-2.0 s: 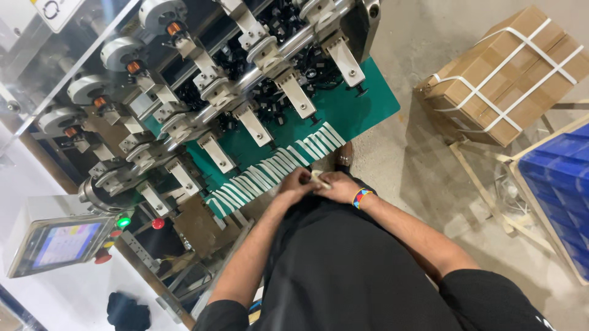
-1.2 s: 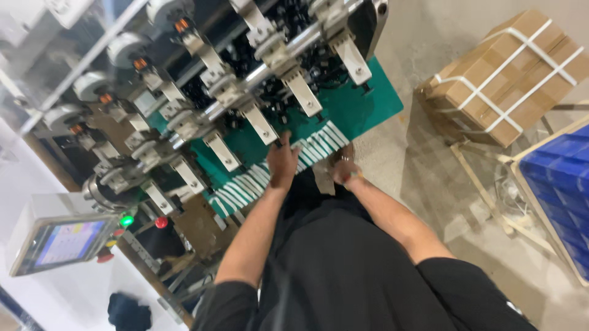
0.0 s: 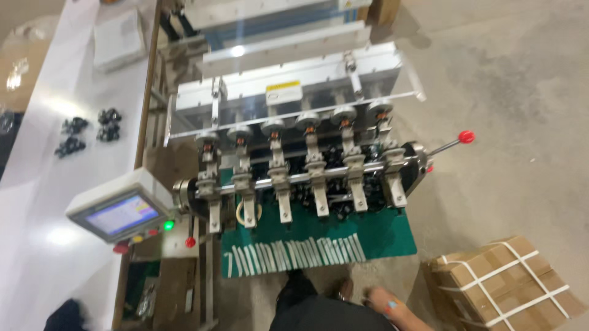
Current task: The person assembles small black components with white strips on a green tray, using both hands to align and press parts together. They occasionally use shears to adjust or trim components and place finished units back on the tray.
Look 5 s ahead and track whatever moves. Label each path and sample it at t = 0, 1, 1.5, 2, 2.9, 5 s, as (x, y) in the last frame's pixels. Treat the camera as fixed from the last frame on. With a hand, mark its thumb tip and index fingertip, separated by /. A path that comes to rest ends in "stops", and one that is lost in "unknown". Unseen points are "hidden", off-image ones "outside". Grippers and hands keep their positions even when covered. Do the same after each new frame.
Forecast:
left hand: (283, 309)/(283, 311) (281, 282)/(283, 273) (270, 287)/(272, 275) (268, 282)/(274, 276) (262, 284)/(274, 285) (186, 251)/(193, 250)
right hand: (362, 296)/(365, 297) (380, 293)/(375, 291) (352, 295)/(355, 291) (349, 279)/(357, 290) (354, 266)/(358, 273) (427, 232)/(425, 229)

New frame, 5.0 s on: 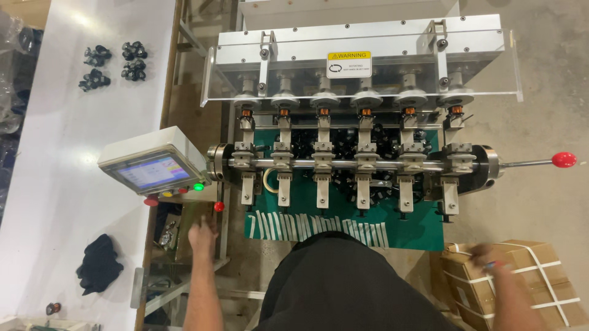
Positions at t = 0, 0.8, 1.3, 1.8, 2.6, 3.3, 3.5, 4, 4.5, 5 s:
black-handled shears: hidden hidden hidden hidden hidden hidden hidden hidden (363, 218) (342, 230)
copper-wound bobbin: (456, 110) (456, 110) hidden hidden (448, 220) stops
small black bobbin: (363, 213) (363, 213) (363, 213) (364, 177) (367, 116) stops
left hand: (213, 210)/(219, 209) (231, 179)/(227, 178) (224, 181)/(227, 184) (187, 187)/(216, 179) (286, 253)/(284, 259) (294, 250)/(296, 252) (295, 254)/(296, 251) (291, 255)/(292, 252) (285, 264)/(281, 269) (280, 260)/(281, 260)
right hand: (462, 234)/(459, 229) (522, 139)/(523, 145) unknown

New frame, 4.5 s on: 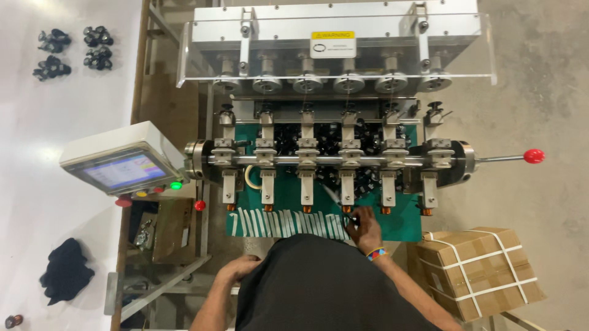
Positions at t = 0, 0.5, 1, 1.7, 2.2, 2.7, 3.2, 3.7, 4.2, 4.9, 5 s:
black-handled shears: (346, 211) (326, 223) (319, 231) (318, 237) (316, 234) (315, 232) (337, 249) (507, 174) (462, 147) (523, 175) (512, 174)
left hand: (269, 260)/(265, 264) (264, 256)/(264, 255) (267, 255)/(264, 253) (248, 253)/(247, 266) (246, 273)/(241, 270) (240, 272)/(235, 270) (257, 260)/(253, 262) (402, 166)/(397, 165) (427, 128)/(417, 129) (451, 132)/(447, 132) (453, 131)/(446, 130)
right hand: (349, 220)/(353, 212) (330, 236)/(334, 228) (323, 242)/(327, 234) (321, 247)/(326, 239) (319, 246)/(322, 233) (317, 244)/(322, 228) (346, 262)/(347, 245) (517, 193)/(510, 161) (472, 154)/(464, 139) (533, 186)/(514, 164) (527, 185)/(507, 163)

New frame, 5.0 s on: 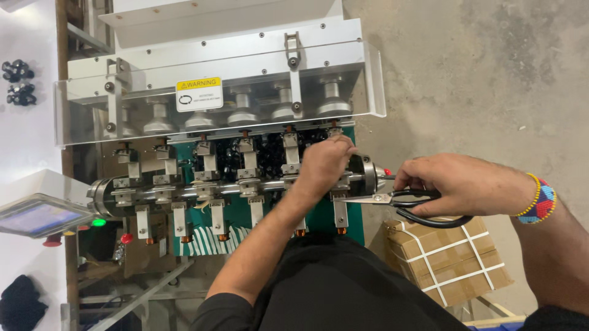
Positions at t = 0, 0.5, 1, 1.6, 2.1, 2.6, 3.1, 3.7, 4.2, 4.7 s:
black-handled shears: (398, 200) (320, 171) (355, 206) (289, 178) (286, 200) (288, 205) (224, 178) (264, 216) (191, 181) (198, 179)
left hand: (352, 148)/(347, 147) (290, 148)/(283, 149) (302, 153)/(300, 152) (239, 152)/(231, 155) (242, 152)/(238, 151) (242, 155)/(240, 154) (201, 158)/(197, 158) (220, 159)/(217, 156) (156, 159)/(153, 162) (164, 162)/(164, 163)
right hand: (408, 213)/(396, 186) (326, 184)/(323, 156) (366, 222)/(360, 195) (299, 198)/(299, 166) (299, 213)/(292, 187) (301, 220)/(294, 192) (232, 194)/(232, 167) (278, 230)/(267, 204) (197, 201)/(202, 168) (200, 198)/(206, 169)

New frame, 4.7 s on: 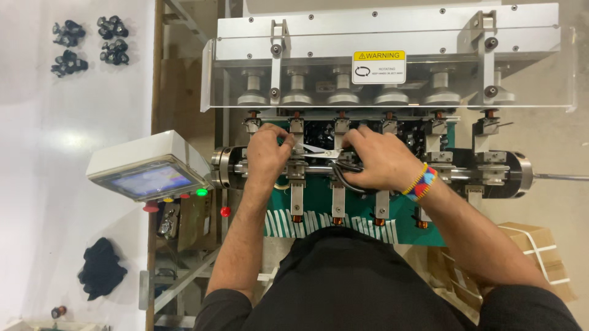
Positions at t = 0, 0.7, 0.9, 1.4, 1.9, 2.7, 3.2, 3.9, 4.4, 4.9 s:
black-handled shears: (339, 156) (358, 198) (355, 208) (282, 160) (283, 158) (362, 250) hidden hidden hidden hidden
left hand: (292, 136)/(287, 136) (305, 141)/(302, 138) (316, 137)/(312, 136) (253, 138)/(244, 140) (251, 137)/(247, 138) (266, 137)/(263, 136) (286, 143)/(279, 141) (493, 128)/(505, 118) (475, 126)/(476, 128) (496, 125)/(490, 128)
right hand: (342, 175)/(346, 146) (368, 211)/(361, 186) (367, 220)/(360, 196) (288, 175)/(293, 147) (286, 171)/(294, 146) (366, 259)/(363, 247) (402, 199)/(406, 187) (413, 248)/(411, 235) (453, 270)/(450, 263) (446, 268)/(446, 262)

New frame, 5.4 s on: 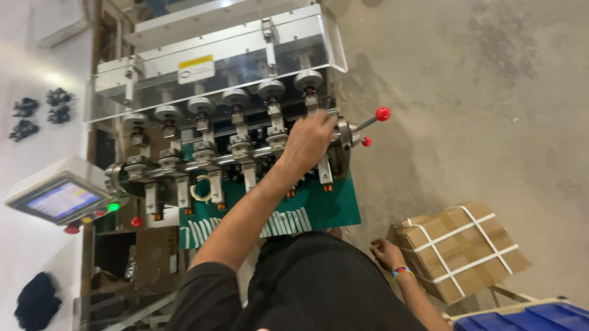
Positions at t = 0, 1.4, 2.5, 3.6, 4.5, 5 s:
copper-wound bobbin: hidden (268, 243) (257, 223) (261, 226) (240, 240) (254, 239)
left hand: (337, 140)/(332, 126) (252, 254)/(259, 236) (256, 230)/(259, 213) (262, 237)/(258, 215) (234, 242)/(245, 237) (251, 252)/(251, 216)
right hand: (364, 241)/(367, 235) (280, 234)/(280, 252) (252, 247)/(255, 250) (265, 235)/(264, 225) (245, 241)/(246, 238) (264, 237)/(265, 234)

